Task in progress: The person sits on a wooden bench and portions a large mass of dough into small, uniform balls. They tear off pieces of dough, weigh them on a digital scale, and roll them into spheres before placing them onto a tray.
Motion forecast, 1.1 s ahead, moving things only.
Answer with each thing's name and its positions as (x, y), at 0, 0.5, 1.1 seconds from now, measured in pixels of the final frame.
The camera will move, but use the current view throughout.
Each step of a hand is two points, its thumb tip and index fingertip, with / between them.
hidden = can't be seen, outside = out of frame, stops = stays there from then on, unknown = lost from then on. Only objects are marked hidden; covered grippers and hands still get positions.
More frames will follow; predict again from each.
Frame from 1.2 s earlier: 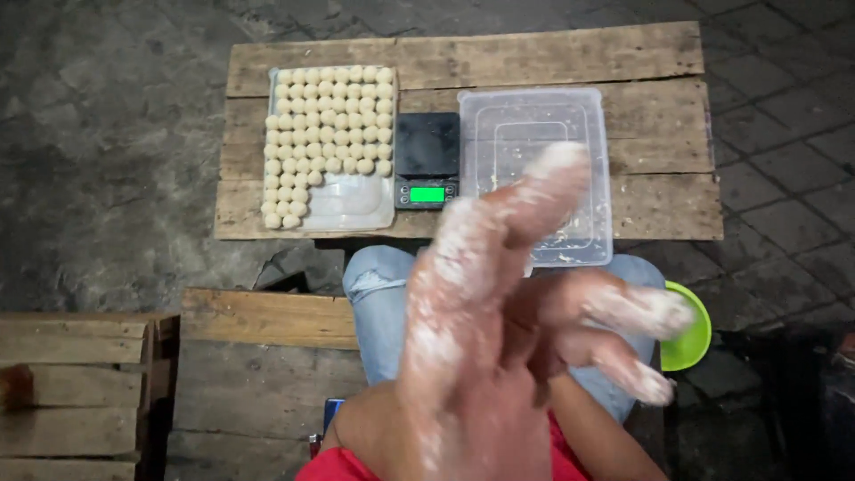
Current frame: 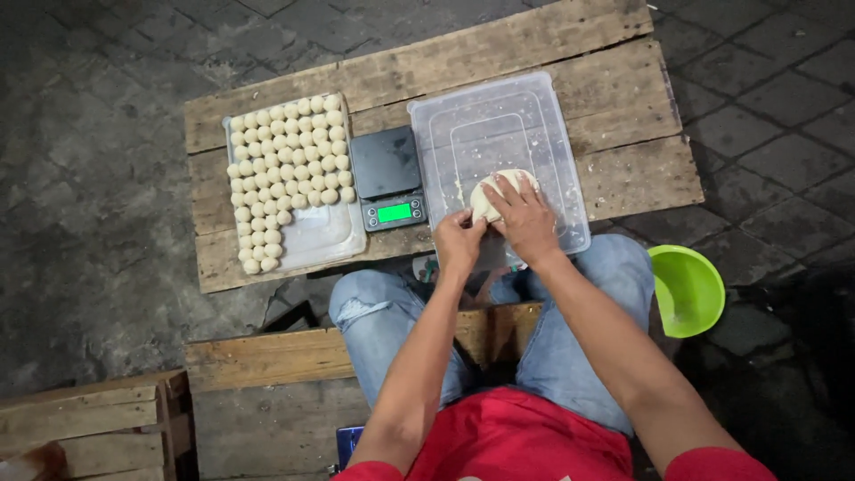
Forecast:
small piece of dough: hidden (481, 241) (458, 274)
left hand: (483, 218)/(471, 210) (484, 246)/(477, 233) (459, 279)/(455, 269)
right hand: (494, 219)/(484, 188) (508, 209)/(484, 187) (497, 227)/(488, 172)

